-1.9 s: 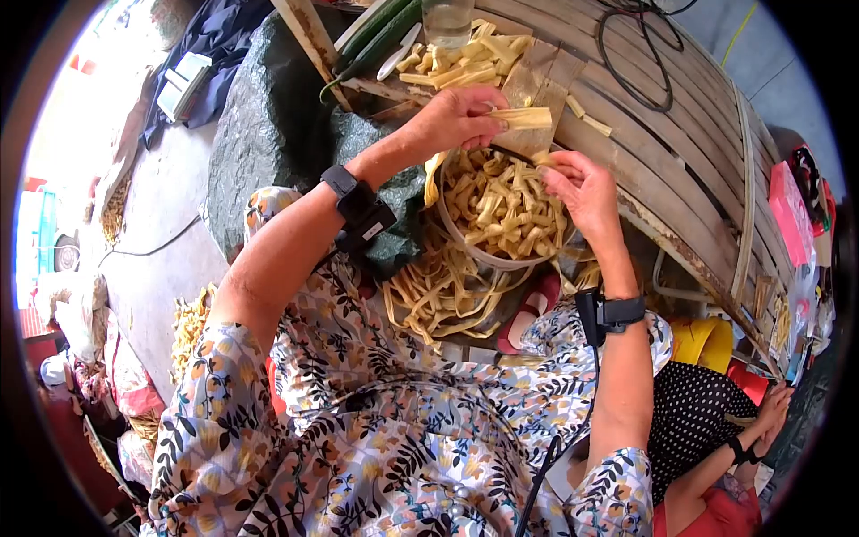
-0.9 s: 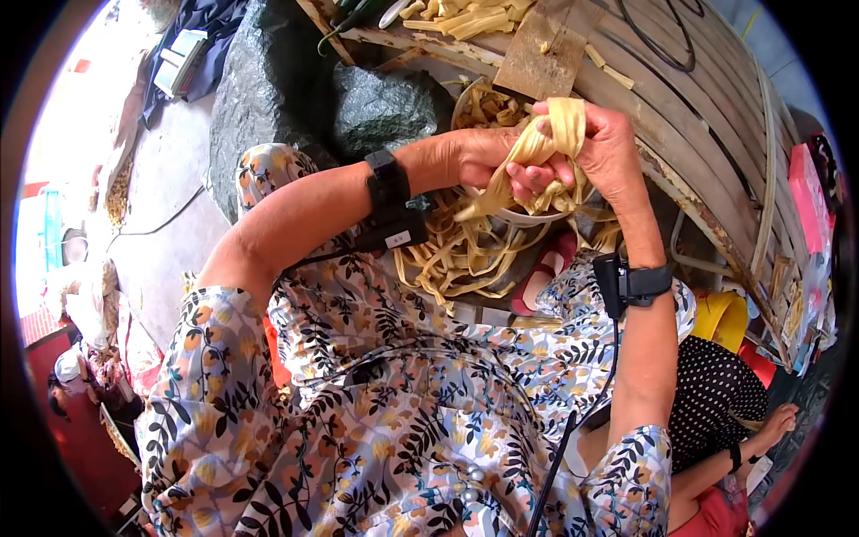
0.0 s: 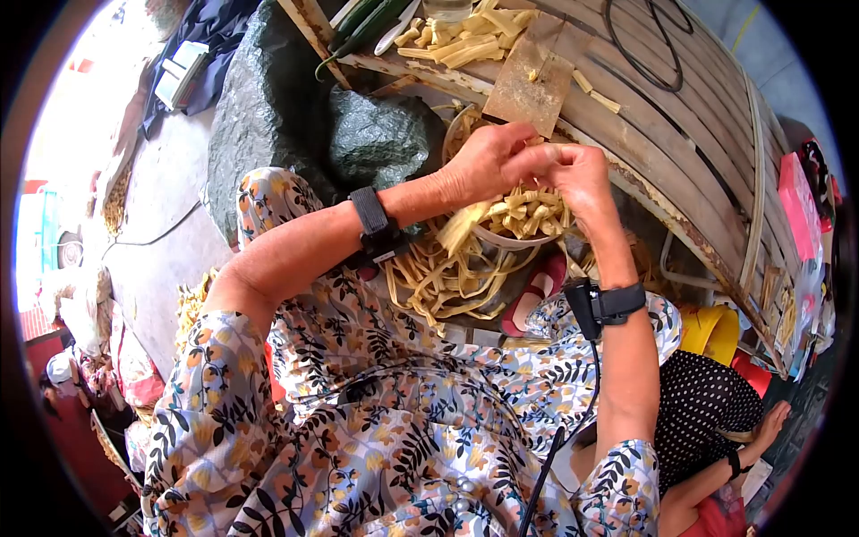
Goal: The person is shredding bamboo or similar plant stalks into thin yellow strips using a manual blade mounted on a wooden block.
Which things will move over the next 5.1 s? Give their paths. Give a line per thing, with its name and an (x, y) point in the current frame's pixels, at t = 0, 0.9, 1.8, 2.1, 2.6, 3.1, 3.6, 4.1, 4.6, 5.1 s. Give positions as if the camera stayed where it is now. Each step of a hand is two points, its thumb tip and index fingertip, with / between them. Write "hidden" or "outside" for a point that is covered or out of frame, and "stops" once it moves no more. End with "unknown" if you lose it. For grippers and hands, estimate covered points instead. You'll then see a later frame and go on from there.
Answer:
wide yellow strip: (470, 219) (541, 150) (523, 132) (530, 50) (511, 45) (519, 117) (529, 171) (529, 163) (529, 179) (539, 138)
left hand: (546, 157)/(534, 150) (535, 151)/(536, 172) (514, 136)/(510, 152) (516, 46)/(505, 63) (502, 43)/(495, 55) (507, 116)/(498, 136) (508, 158)/(500, 147) (529, 159)/(536, 183) (533, 184)/(549, 200) (528, 119)/(524, 131)
right hand: (532, 160)/(527, 162) (588, 133)/(584, 128) (570, 128)/(565, 127) (600, 66)/(594, 67) (577, 69)/(574, 72) (561, 157)/(558, 166) (540, 175)/(534, 188) (511, 165)/(508, 144) (515, 191)/(516, 165) (528, 147)/(531, 138)

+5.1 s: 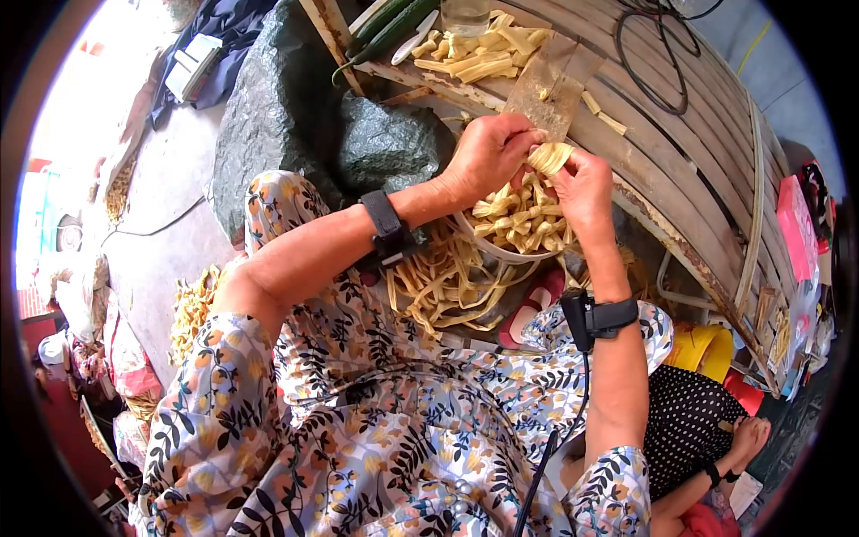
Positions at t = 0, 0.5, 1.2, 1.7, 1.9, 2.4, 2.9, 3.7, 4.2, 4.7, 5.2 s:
wide yellow strip: (548, 157) (538, 166) (556, 163) (556, 163) (558, 163) (544, 168) (536, 166) (569, 76) (575, 67) (490, 58) hidden
left hand: (539, 138)/(534, 149) (534, 168)/(527, 152) (542, 170)/(548, 170) (537, 173)/(536, 189) (533, 171)/(531, 187) (523, 170)/(520, 190) (515, 168)/(511, 190) (543, 63)/(544, 70) (551, 53)/(547, 62) (497, 36)/(499, 47) (478, 124)/(469, 141)
right hand: (537, 164)/(540, 156) (535, 181)/(535, 172) (576, 154)/(572, 153) (551, 163)/(549, 160) (552, 164)/(549, 162) (557, 162)/(548, 161) (567, 161)/(560, 153) (596, 84)/(594, 81) (594, 72)/(594, 72) (607, 108)/(584, 111) (540, 209)/(539, 214)

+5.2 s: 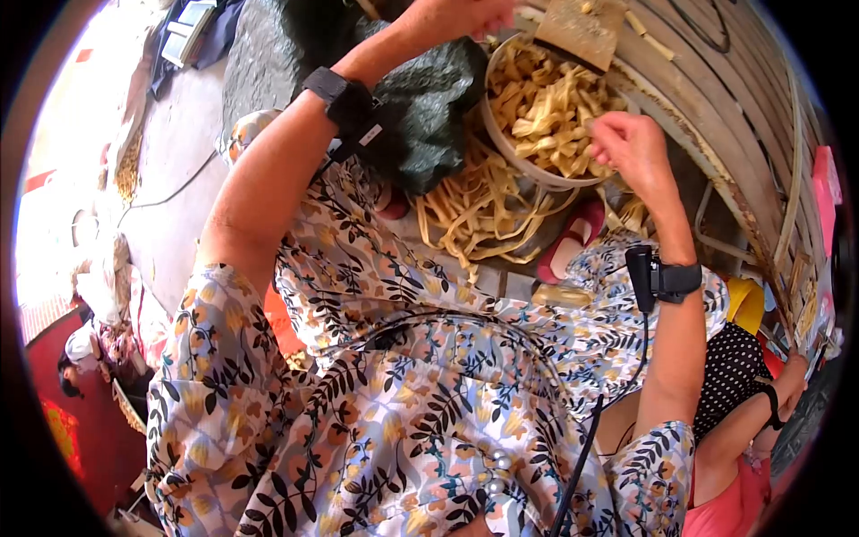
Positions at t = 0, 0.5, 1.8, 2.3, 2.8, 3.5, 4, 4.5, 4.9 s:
long yellow strip: hidden hidden hidden (593, 125) (634, 118) (591, 182) (559, 228) (527, 204) (566, 180)
left hand: (515, 25)/(506, 44) (501, 96)/(490, 111) (513, 133)/(504, 129) (577, 119)/(555, 151) (529, 40)/(529, 72) (493, 111)/(482, 118) (500, 247)/(492, 250) (581, 156)/(608, 128) (558, 118)/(568, 90)
right hand: (590, 126)/(588, 132) (509, 215)/(507, 203) (503, 238)/(505, 240) (613, 135)/(602, 133) (684, 208)/(694, 186) (723, 283)/(716, 287) (618, 243)/(626, 242) (548, 220)/(553, 220) (592, 204)/(598, 200)

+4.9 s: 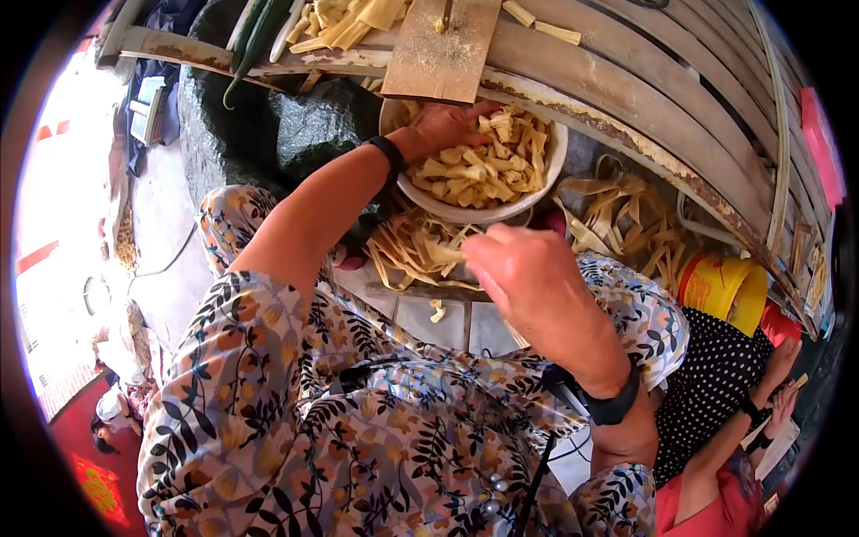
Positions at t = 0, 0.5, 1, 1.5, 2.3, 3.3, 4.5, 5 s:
long yellow strip: (450, 252) (426, 201) (456, 149) (485, 156) (476, 166) (468, 137) (456, 124) (447, 7)
left hand: (488, 144)/(494, 110) (488, 144)/(498, 168) (443, 164)/(451, 146) (451, 168)/(454, 151) (461, 155)/(493, 182) (475, 151)/(457, 134) (434, 119)/(430, 150) (420, 13)/(424, 16)
right hand: (482, 269)/(486, 265) (461, 187)/(465, 188) (484, 161)/(478, 154) (515, 137)/(517, 131) (452, 180)/(448, 149) (476, 153)/(474, 142) (476, 108)/(476, 101) outside/(519, 2)

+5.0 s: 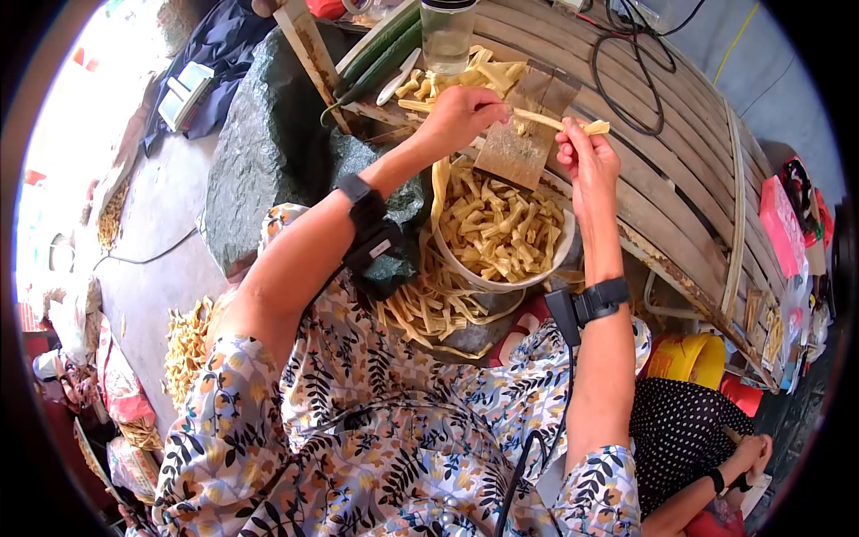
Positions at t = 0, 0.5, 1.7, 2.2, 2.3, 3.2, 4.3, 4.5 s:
long yellow strip: (521, 114) (511, 109) (525, 243) (558, 202) (551, 221) (526, 207) (515, 205) (511, 206)
left hand: (504, 113)/(501, 115) (501, 109)/(496, 111) (501, 234)/(518, 223) (518, 193)/(518, 210) (520, 204)/(510, 223) (522, 213)/(510, 206) (503, 199)/(497, 218) (497, 197)/(490, 216)
right hand: (572, 122)/(566, 123) (551, 125)/(551, 129) (518, 227)/(514, 242) (562, 235)/(528, 217) (525, 248)/(511, 216) (514, 222)/(510, 217) (536, 197)/(528, 198) (535, 195)/(523, 199)

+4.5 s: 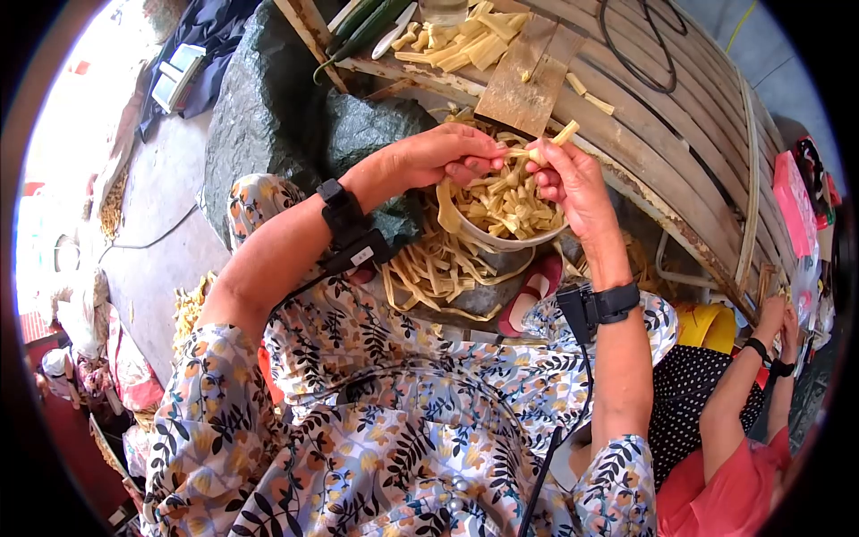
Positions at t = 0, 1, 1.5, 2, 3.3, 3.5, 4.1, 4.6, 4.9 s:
long yellow strip: (518, 154) (520, 154) (517, 157) (519, 157) (531, 50) (530, 45) (452, 108) (469, 136) (507, 153)
left hand: (503, 145)/(495, 166) (508, 153)/(520, 165) (513, 161)/(523, 168) (515, 159)/(519, 169) (514, 48)/(516, 55) (516, 45)/(512, 50) (509, 41)/(509, 47) (509, 107)/(522, 111) (516, 150)/(523, 156)
right hand: (544, 143)/(531, 148) (561, 136)/(551, 132) (535, 145)/(529, 142) (529, 151)/(523, 148) (579, 64)/(576, 68) (576, 58)/(575, 65) (574, 74)/(571, 82) (561, 155)/(563, 159) (570, 140)/(563, 132)

